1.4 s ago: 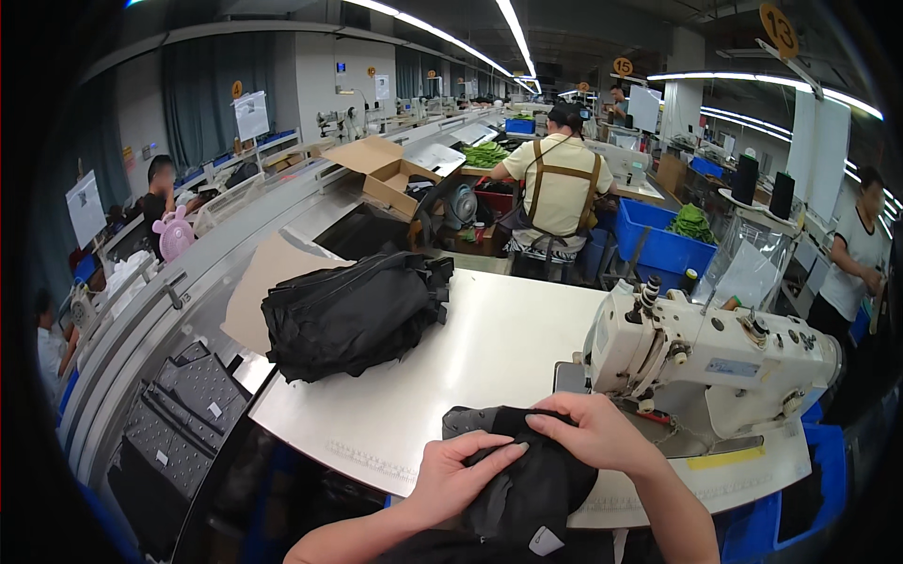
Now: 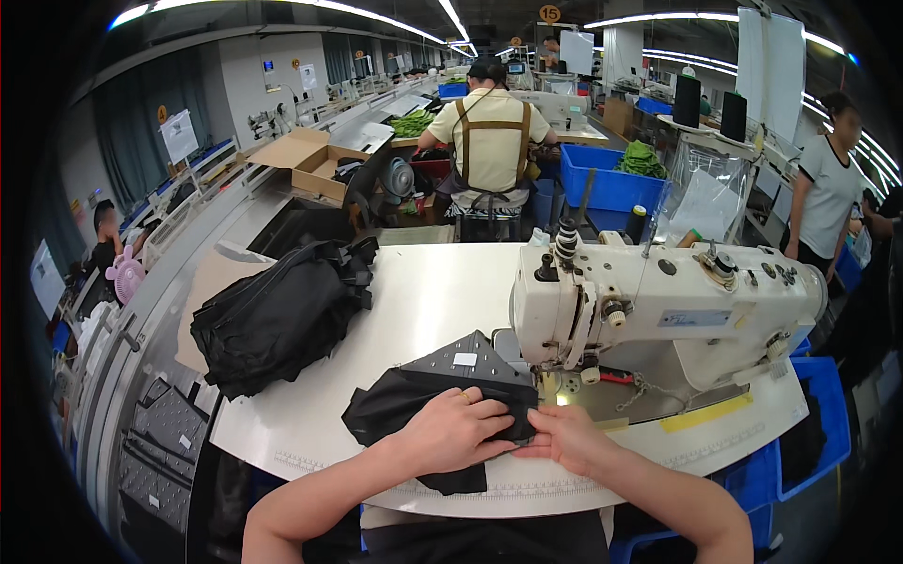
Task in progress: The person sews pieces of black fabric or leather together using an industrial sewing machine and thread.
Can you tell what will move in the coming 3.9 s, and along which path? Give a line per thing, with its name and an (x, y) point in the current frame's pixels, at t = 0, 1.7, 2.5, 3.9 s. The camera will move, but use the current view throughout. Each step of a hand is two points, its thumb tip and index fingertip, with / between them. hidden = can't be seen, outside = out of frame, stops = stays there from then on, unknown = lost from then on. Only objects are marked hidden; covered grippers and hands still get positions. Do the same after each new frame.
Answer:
black and grey studded fabric piece: (440, 398) (442, 404) (444, 393) (444, 379)
left hand: (503, 445)/(506, 420) (505, 427)/(524, 401) (513, 408)/(531, 390) (511, 389)/(525, 376)
right hand: (530, 409)/(517, 417) (553, 430)/(539, 408) (565, 412)/(545, 392) (559, 419)/(545, 398)

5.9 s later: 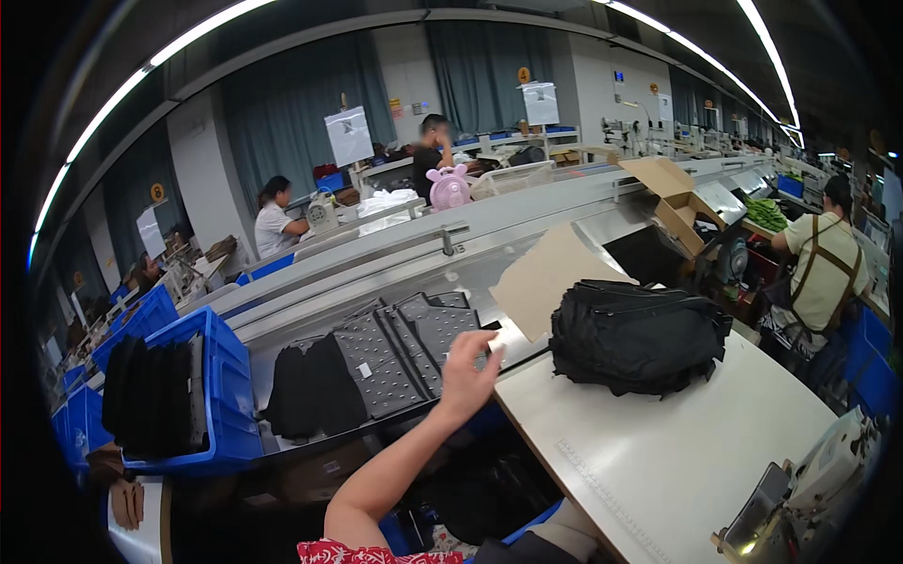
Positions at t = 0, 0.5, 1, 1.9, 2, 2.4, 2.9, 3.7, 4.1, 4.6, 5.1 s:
black and grey studded fabric piece: hidden hidden hidden (750, 524) (764, 534) (762, 545) (760, 544) outside outside outside outside
plain black fabric panel: (333, 381) (335, 384) (356, 315) (697, 516) (710, 526) (709, 546) (682, 533) (602, 542) (637, 561) hidden hidden
left hand: (498, 358)/(492, 341) (348, 366)/(330, 372) (428, 350)/(422, 318) outside outside outside (618, 548)/(639, 550) (602, 546)/(662, 540) (606, 562)/(662, 549) outside outside/(681, 541)

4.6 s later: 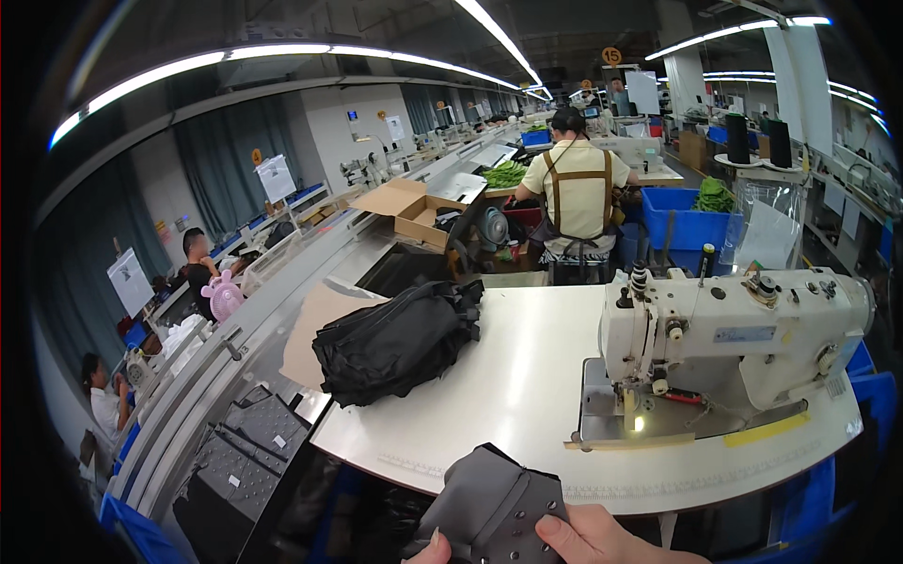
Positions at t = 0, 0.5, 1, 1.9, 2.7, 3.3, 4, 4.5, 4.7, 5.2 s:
black and grey studded fabric piece: (501, 515) (551, 541) (560, 561) (568, 556) outside outside outside outside stops
left hand: (438, 536)/(494, 506) (509, 523)/(506, 468) (542, 551)/(548, 537) (509, 554)/(537, 543) (546, 563)/(554, 547) outside/(568, 548) outside/(568, 552) outside/(567, 554) outside/(562, 554) outside/(560, 550)
right hand: (541, 528)/(523, 514) (576, 542)/(579, 533) (586, 559)/(576, 545) (605, 544)/(615, 555) (589, 561)/(580, 543) outside/(588, 554) outside/(592, 562) outside/(583, 563) outside/(578, 562) outside/(572, 558)

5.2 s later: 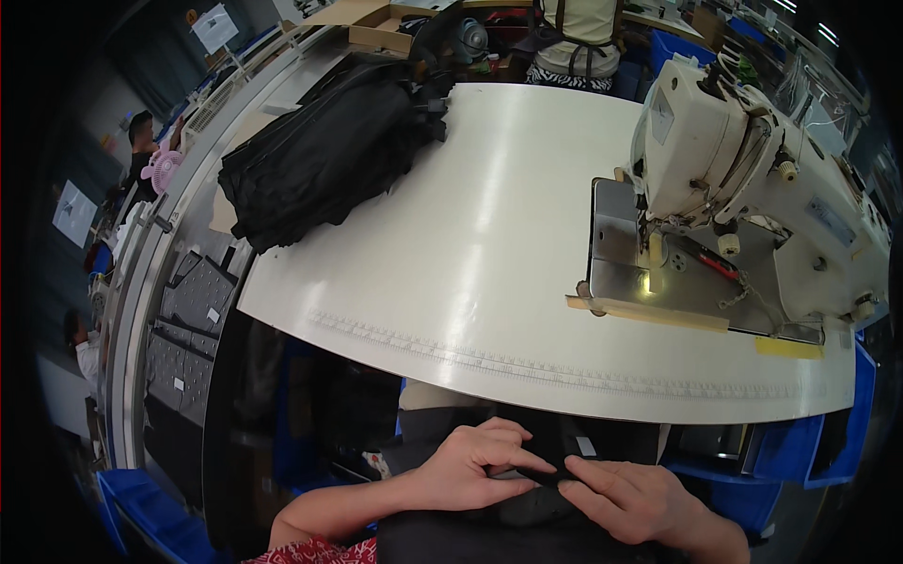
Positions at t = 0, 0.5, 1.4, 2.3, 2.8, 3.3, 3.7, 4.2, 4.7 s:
black and grey studded fabric piece: (536, 505) (537, 502) (540, 500) (533, 314) (561, 291) (553, 317) (547, 306) (545, 299) (547, 291)
plain black fabric panel: hidden hidden hidden (462, 205) (505, 200) (524, 199) (529, 210) (535, 205) (533, 202)
left hand: (531, 485)/(554, 466) (535, 484)/(552, 465) (538, 477)/(547, 461) (589, 260)/(602, 252) (624, 244)/(638, 215) (621, 298)/(631, 282) (616, 286)/(628, 263) stops
right hand: (585, 497)/(570, 484) (567, 490)/(567, 459) (568, 488)/(565, 463) (607, 304)/(583, 332) (630, 291)/(626, 323) (622, 297)/(623, 318) (628, 298)/(627, 331) stops

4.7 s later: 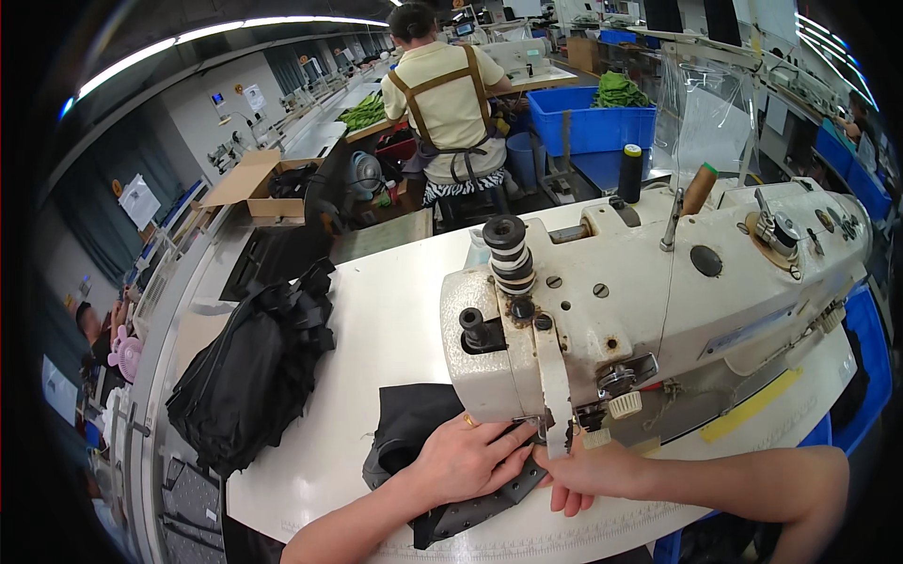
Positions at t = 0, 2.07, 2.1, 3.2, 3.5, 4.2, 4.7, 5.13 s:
black and grey studded fabric piece: (454, 482) (444, 450) (441, 448) (444, 457) stops
left hand: (523, 454)/(532, 426) (495, 461)/(509, 431) (498, 457)/(510, 428) (526, 451)/(526, 431) (522, 449)/(526, 433) (523, 450)/(524, 433) (531, 452)/(533, 429) (524, 449)/(529, 433)
right hand: (539, 458)/(550, 482) (528, 433)/(550, 467) (529, 433)/(549, 467) (589, 448)/(585, 440) (593, 451)/(592, 443) (595, 453)/(596, 449) (592, 450)/(586, 443) (591, 451)/(580, 442)

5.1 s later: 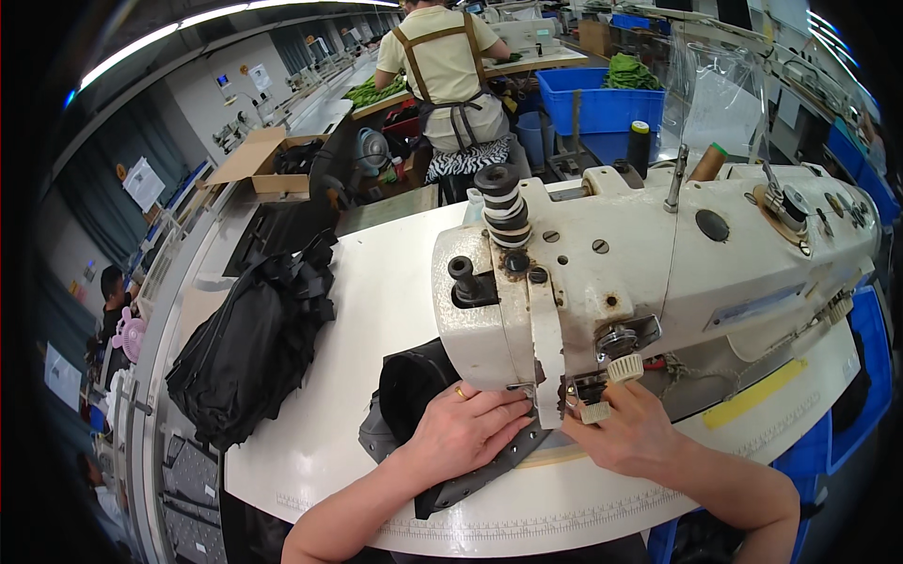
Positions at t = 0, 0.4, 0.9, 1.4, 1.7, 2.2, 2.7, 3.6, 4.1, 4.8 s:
black and grey studded fabric piece: (435, 434) (433, 436) (432, 437) (429, 437) (432, 433) (423, 433) (421, 432) (422, 447) (427, 458) (416, 456)
plain black fabric panel: (409, 381) (409, 381) (409, 383) (408, 381) (410, 380) (400, 387) (401, 387) (405, 403) hidden hidden
left hand: (521, 425)/(526, 408) (530, 436)/(526, 407) (529, 436)/(527, 410) (524, 431)/(527, 410) (517, 426)/(526, 407) (512, 431)/(529, 418) (515, 429)/(523, 406) (515, 424)/(504, 404) (505, 418)/(504, 411) (490, 426)/(495, 423)
right hand: (589, 431)/(579, 420) (586, 434)/(569, 422) (585, 428)/(585, 420) (584, 434)/(586, 428) (578, 432)/(551, 414) (578, 438)/(547, 420) (578, 442)/(554, 421) (571, 435)/(561, 414) stops

